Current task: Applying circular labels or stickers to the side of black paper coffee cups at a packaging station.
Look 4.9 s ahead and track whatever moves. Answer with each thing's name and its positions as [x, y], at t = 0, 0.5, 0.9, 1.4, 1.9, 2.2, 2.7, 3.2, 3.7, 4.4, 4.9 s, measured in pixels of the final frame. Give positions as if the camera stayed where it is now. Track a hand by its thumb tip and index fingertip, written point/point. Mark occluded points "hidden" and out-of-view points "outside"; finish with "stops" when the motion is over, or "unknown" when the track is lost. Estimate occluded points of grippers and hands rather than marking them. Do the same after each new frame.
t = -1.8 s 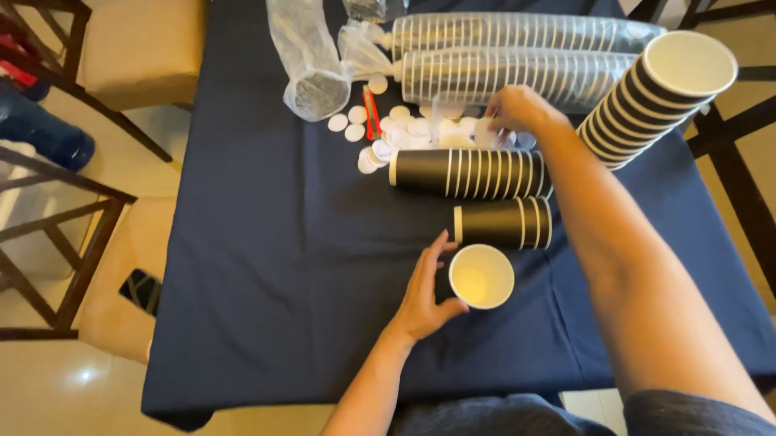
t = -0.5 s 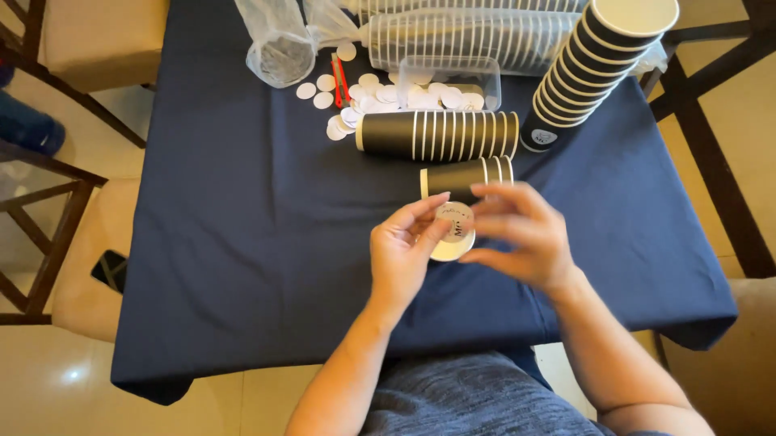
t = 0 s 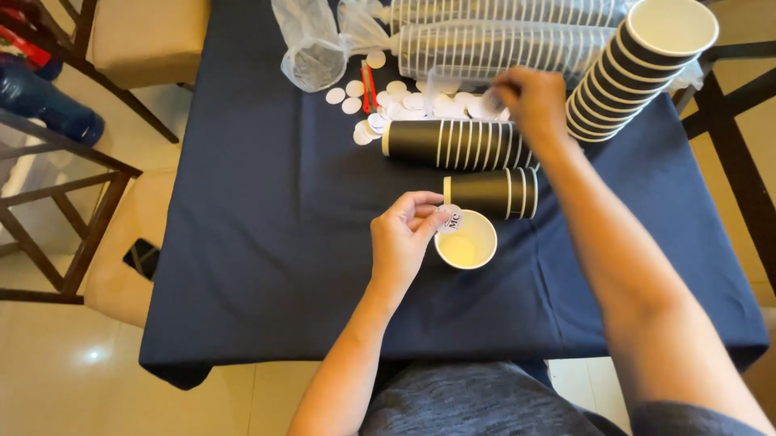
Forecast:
round white MC logo sticker: [450, 219] [467, 242] [475, 275] [477, 297] [479, 301] [482, 305] [484, 307] [497, 314] [498, 309] [494, 314] [490, 315]
left hand: [449, 213]/[442, 200] [468, 235]/[473, 228] [488, 275]/[484, 256] [493, 299]/[489, 280] [495, 302]/[495, 284] [497, 306]/[497, 288] [500, 308]/[501, 294] [496, 311]/[513, 299] [501, 311]/[515, 310] [496, 308]/[507, 309] [497, 317]/[508, 299]
right hand: [499, 92]/[495, 88] [481, 233]/[480, 210] [493, 279]/[497, 234] [497, 306]/[489, 247] [500, 309]/[493, 252] [503, 312]/[494, 251] [502, 314]/[494, 253] [509, 309]/[503, 243] [510, 317]/[510, 235] [506, 314]/[502, 235] [502, 318]/[493, 246]

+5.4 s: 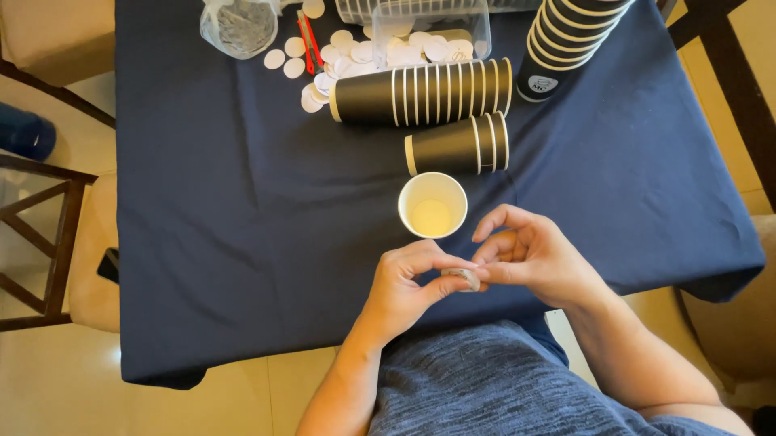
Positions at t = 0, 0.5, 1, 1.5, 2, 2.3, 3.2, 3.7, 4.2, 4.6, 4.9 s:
black paper cup: [433, 206] [433, 206] [433, 206] [433, 206] [433, 206] [433, 206] [437, 239] [454, 257] [441, 242] [451, 243] [451, 247]
round white MC logo sticker: [463, 280] [465, 281] [462, 274] [476, 262] [508, 157] [511, 180] [501, 148] [556, 172] [539, 185] [473, 262] [469, 268]
round white sticker backing paper: hidden hidden hidden hidden [353, 88] [326, 69] hidden hidden hidden hidden hidden
left hand: [476, 285]/[475, 264] [480, 290]/[474, 273] [475, 277]/[468, 263] [465, 258]/[465, 250] [341, 92]/[339, 95] [320, 56]/[322, 53] [452, 267]/[446, 214] [453, 257]/[429, 231] [448, 265]/[432, 218] [455, 255]/[400, 198] [437, 245]/[409, 197]
right hand: [477, 276]/[475, 232] [474, 280]/[469, 234] [483, 267]/[474, 265] [473, 249]/[476, 253] [525, 160]/[527, 165] [526, 181]/[529, 184] [505, 219]/[514, 164] [483, 310]/[548, 186] [552, 255]/[558, 206] [488, 261]/[494, 264] [481, 260]/[486, 263]

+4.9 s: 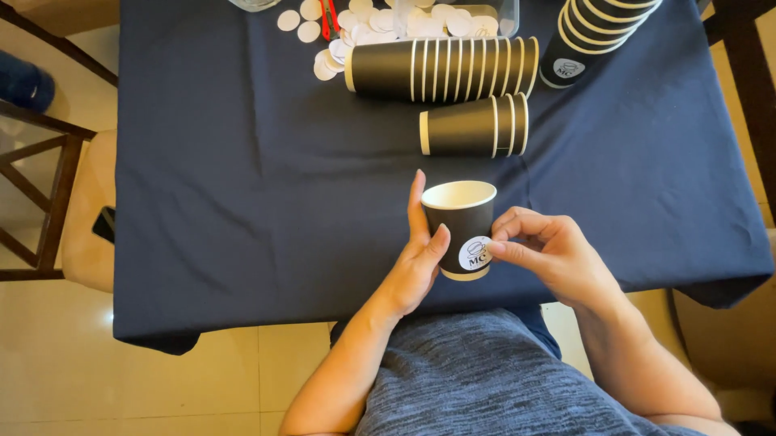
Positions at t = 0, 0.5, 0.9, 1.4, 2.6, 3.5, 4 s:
black paper cup: [461, 229] [462, 222] [462, 219] [464, 220] [482, 234] [487, 228] [486, 224]
round white MC logo sticker: [475, 253] [472, 240] [472, 238] [473, 239] [485, 251] [491, 248] [491, 244]
left hand: [446, 226]/[420, 176] [450, 226]/[424, 172] [471, 240]/[425, 171] [469, 236]/[427, 173] [460, 225]/[457, 189] [467, 224]/[460, 185] [469, 218]/[462, 176]
right hand: [489, 246]/[493, 249] [485, 239]/[489, 242] [487, 237]/[491, 241] [485, 237]/[491, 238] [474, 252]/[491, 208] [495, 241]/[502, 204] [469, 259]/[495, 203]

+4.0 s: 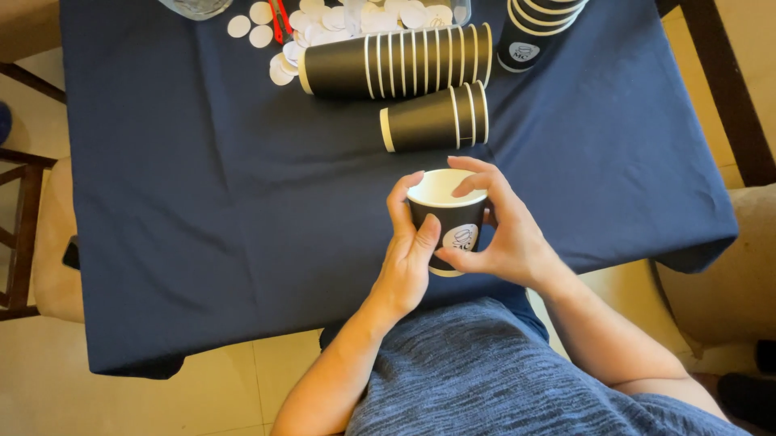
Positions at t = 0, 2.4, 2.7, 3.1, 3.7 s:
black paper cup: [449, 220] hidden hidden hidden outside
black paper cup: [418, 124] [418, 124] [425, 125] [390, 133] [380, 158]
two nested black paper cups: [473, 115] [473, 115] [468, 123] [447, 126] [438, 126]
left hand: [433, 216]/[424, 173] [408, 160]/[404, 109] [427, 168]/[431, 94] [395, 176]/[392, 107] [401, 203]/[371, 142]
right hand: [441, 256]/[460, 198] [543, 6]/outside [454, 162]/[451, 94] [465, 158]/[441, 94] [427, 68]/[425, 30]

